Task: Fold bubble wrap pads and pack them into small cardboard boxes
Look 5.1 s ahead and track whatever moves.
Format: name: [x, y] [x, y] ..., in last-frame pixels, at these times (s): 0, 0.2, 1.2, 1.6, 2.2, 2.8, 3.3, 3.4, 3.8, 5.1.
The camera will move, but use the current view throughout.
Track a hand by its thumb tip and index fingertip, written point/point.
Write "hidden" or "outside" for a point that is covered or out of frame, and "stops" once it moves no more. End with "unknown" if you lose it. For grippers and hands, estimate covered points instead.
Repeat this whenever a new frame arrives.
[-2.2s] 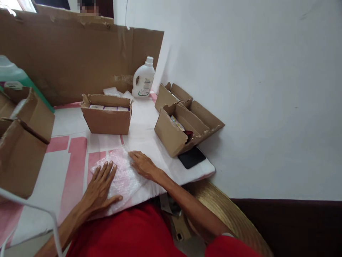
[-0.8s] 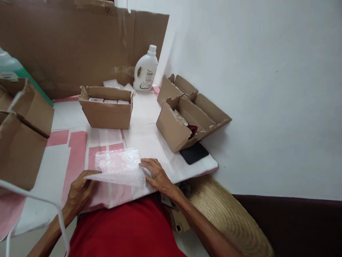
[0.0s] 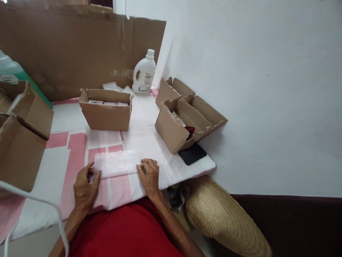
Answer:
bubble wrap sheet: [117, 164] [117, 165] [120, 164] [123, 166] [123, 165] [123, 161] [121, 128] [119, 91] [101, 100] [47, 97]
cardboard box with white cartons: [107, 111] [107, 111] [107, 111] [107, 111] [107, 111] [107, 111] [107, 111] [107, 111] [107, 111] [114, 110]
left hand: [99, 172]/[92, 163] [100, 173]/[96, 162] [114, 183]/[117, 180] [114, 173]/[115, 174] [116, 165]/[110, 156] [122, 174]/[127, 163] [107, 136]/[106, 121] [101, 118]/[94, 101] [99, 121]/[97, 112] [91, 112]/[97, 110]
right hand: [139, 166]/[139, 170] [139, 166]/[140, 170] [119, 180]/[119, 181] [134, 171]/[134, 176] [132, 164]/[135, 165] [126, 172]/[123, 158] [129, 132]/[126, 131] [126, 100]/[122, 99] [106, 106]/[104, 107] [135, 111]/[133, 108]

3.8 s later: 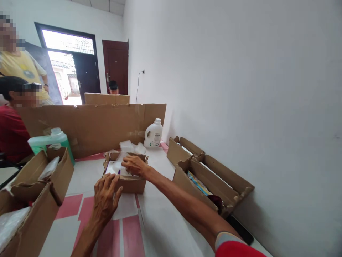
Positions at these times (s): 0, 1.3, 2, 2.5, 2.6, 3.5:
bubble wrap sheet: [122, 163] [79, 166] stops
cardboard box with white cartons: [127, 176] [133, 174] [124, 180] [82, 174] [81, 174] [74, 173]
cardboard box with colorful packets: [200, 193] [200, 193] [200, 193] [200, 193] [200, 193] [205, 199]
left hand: [119, 187]/[119, 177] [112, 176]/[115, 170] [107, 199]/[103, 187] [95, 198]/[73, 195] [95, 198]/[74, 195] [131, 171]/[130, 167]
right hand: [125, 169]/[124, 169] [152, 176]/[149, 170] [147, 174]/[144, 168] unknown

